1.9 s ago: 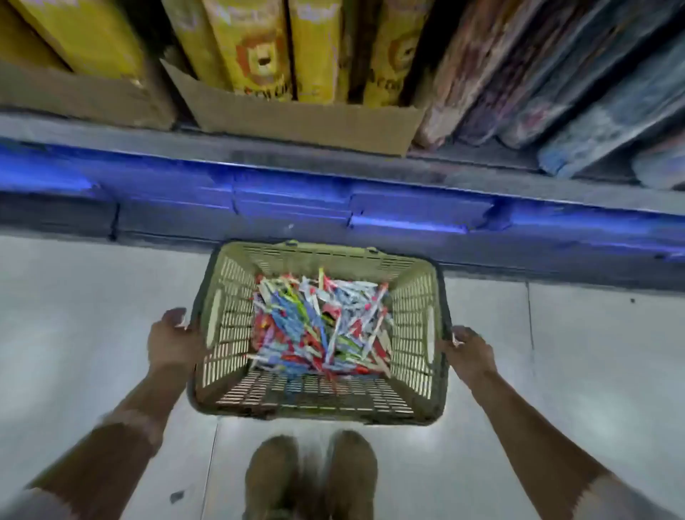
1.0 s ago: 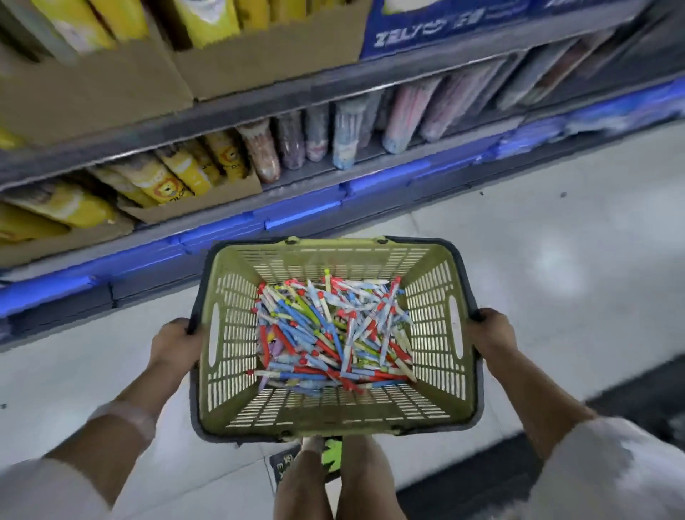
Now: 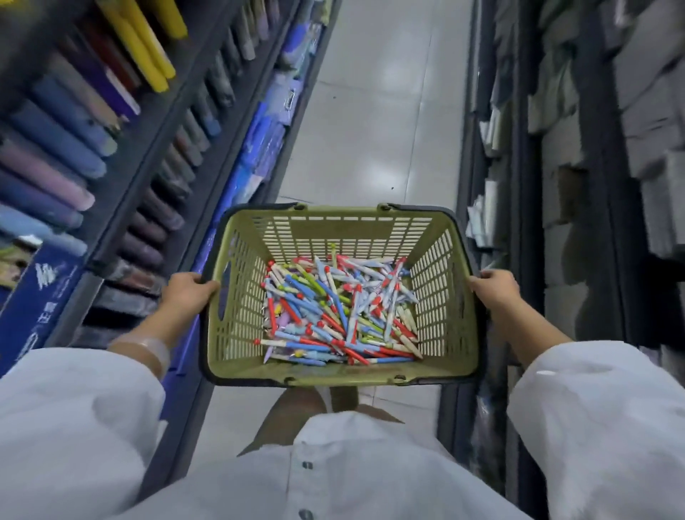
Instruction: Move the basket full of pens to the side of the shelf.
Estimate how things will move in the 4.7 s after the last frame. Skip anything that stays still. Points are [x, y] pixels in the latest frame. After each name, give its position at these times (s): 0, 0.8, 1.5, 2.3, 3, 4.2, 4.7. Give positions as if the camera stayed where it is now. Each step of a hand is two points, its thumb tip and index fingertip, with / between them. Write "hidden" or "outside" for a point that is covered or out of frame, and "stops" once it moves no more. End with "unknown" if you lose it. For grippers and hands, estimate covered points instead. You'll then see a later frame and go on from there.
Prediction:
green shopping basket of pens: [340, 296] [382, 41] outside outside outside outside outside
left hand: [215, 284]/[208, 296] [302, 5]/[299, 12] outside outside outside outside outside
right hand: [466, 275]/[468, 283] [471, 36]/[473, 46] outside outside outside outside outside

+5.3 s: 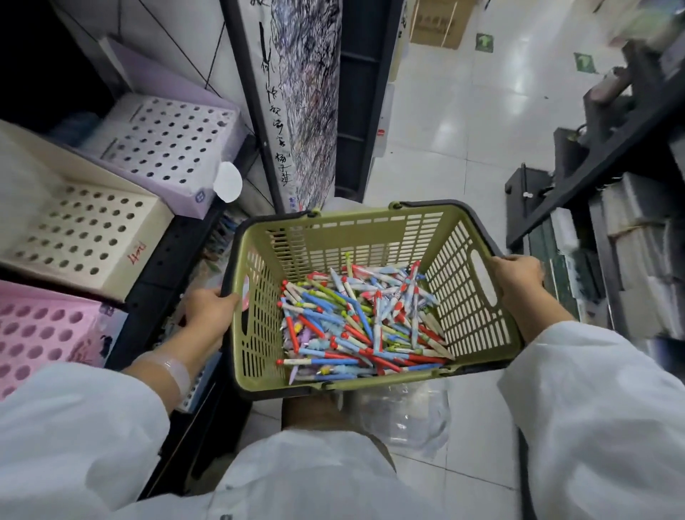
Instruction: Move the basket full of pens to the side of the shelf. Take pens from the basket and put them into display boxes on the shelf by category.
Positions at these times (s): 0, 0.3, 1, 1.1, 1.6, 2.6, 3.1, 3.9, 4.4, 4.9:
green shopping basket of pens: [369, 302] [365, 263] [360, 229] stops
red and light blue pen: hidden hidden hidden hidden hidden hidden hidden [280, 133] [173, 179] [170, 258]
red and light blue pen: hidden hidden hidden hidden hidden hidden hidden hidden [190, 209] [197, 276]
red and light blue pen: hidden hidden hidden hidden hidden hidden hidden [278, 153] [172, 203] [178, 273]
blue and cream pen: hidden hidden hidden hidden hidden hidden hidden [292, 139] [193, 166] [302, 340]
left hand: [236, 292]/[239, 296] [265, 250]/[265, 259] [272, 240]/[273, 245] [273, 240]/[273, 243] [268, 245]/[269, 249] [310, 243]/[313, 244] [309, 239]/[315, 239] [305, 185]/[308, 188] [204, 228]/[199, 212] [221, 276]/[230, 282]
right hand: [487, 256]/[489, 262] [460, 229]/[463, 233] [441, 185]/[445, 188] [441, 188]/[444, 188] [433, 177]/[432, 176] [335, 257]/[354, 236] [345, 245]/[349, 244] [270, 139]/[275, 140] [161, 193]/[155, 195] [166, 273]/[168, 278]

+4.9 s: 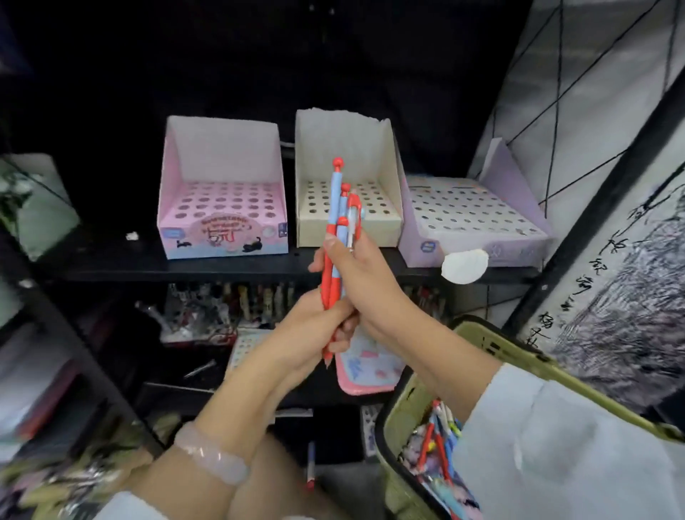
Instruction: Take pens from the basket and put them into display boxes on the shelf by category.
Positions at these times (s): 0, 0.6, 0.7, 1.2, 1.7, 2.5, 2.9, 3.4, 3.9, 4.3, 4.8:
white pen with red and blue top: [354, 220] [370, 225] [368, 242] [337, 218] [206, 121] [190, 151] stops
red and light blue pen: [341, 231] [348, 233] [349, 238] [319, 206] [155, 171] [137, 187] [170, 162] [325, 106] [311, 145] stops
red and light blue pen: [337, 268] [347, 274] [342, 277] [306, 229] [146, 201] [129, 213] [162, 189] [256, 184] [256, 194] [258, 191] [332, 120]
red and light blue pen: [331, 247] [334, 250] [332, 243] [300, 202] [128, 168] [112, 185] [147, 161] [247, 153] [249, 165] [251, 161] [268, 164]
left hand: [352, 301]/[349, 311] [358, 277]/[351, 301] [354, 275]/[350, 302] [317, 231]/[331, 256] [163, 201]/[184, 224] [147, 217]/[168, 238] [179, 195]/[202, 218] [268, 180]/[280, 201] [267, 195]/[277, 214] [269, 191]/[280, 212] [286, 197]/[298, 222]
right hand: [324, 233]/[319, 234] [339, 232]/[327, 241] [347, 225]/[330, 237] [344, 186]/[338, 192] [195, 95]/[212, 101] [177, 151]/[195, 154] [170, 123]/[164, 145] [330, 83]/[332, 91] [313, 131]/[316, 130] [288, 114]/[287, 130] [341, 97]/[335, 104]

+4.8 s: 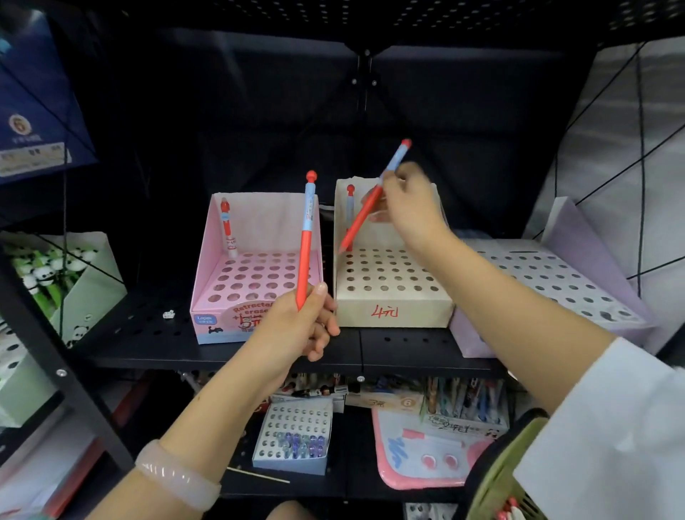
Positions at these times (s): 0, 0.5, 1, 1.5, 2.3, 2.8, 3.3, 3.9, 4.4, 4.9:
red and light blue pen: [375, 195] [373, 199] [364, 219] stops
red and light blue pen: [305, 247] [307, 250] [303, 248] [384, 162] [349, 223] stops
left hand: [324, 282]/[336, 309] [322, 291]/[326, 321] [320, 291]/[322, 320] [321, 318]/[331, 310] [304, 318]/[320, 309] [318, 199]/[338, 186] [307, 214]/[339, 210] outside outside outside
right hand: [384, 171]/[378, 179] [372, 179]/[377, 181] [366, 188]/[372, 191] [372, 163]/[370, 173] [342, 239]/[350, 242] [341, 226]/[328, 213] [400, 251]/[405, 232] outside outside outside

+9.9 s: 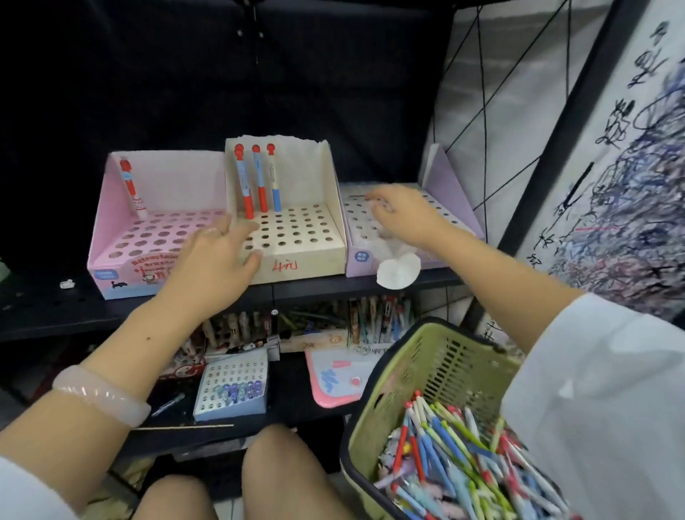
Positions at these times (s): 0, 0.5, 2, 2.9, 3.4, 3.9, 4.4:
bunch of assorted pens: hidden hidden [470, 392] [408, 351] [250, 220] [191, 199] [209, 203]
blue and white pen with pink top: hidden hidden hidden [434, 326] [281, 205] [294, 162] [277, 148]
blue and cream pen: hidden hidden [486, 384] [421, 330] [266, 202] [205, 178] [227, 183]
left hand: [258, 246]/[256, 219] [410, 396]/[420, 397] [496, 413]/[477, 389] [415, 381]/[410, 382] [267, 218]/[274, 216] [202, 181]/[214, 198] [224, 187]/[234, 203]
right hand: [374, 200]/[366, 192] [423, 427]/[438, 426] [461, 379]/[449, 376] [414, 330]/[418, 338] [274, 198]/[269, 215] [291, 148]/[301, 152] [234, 151]/[237, 178]

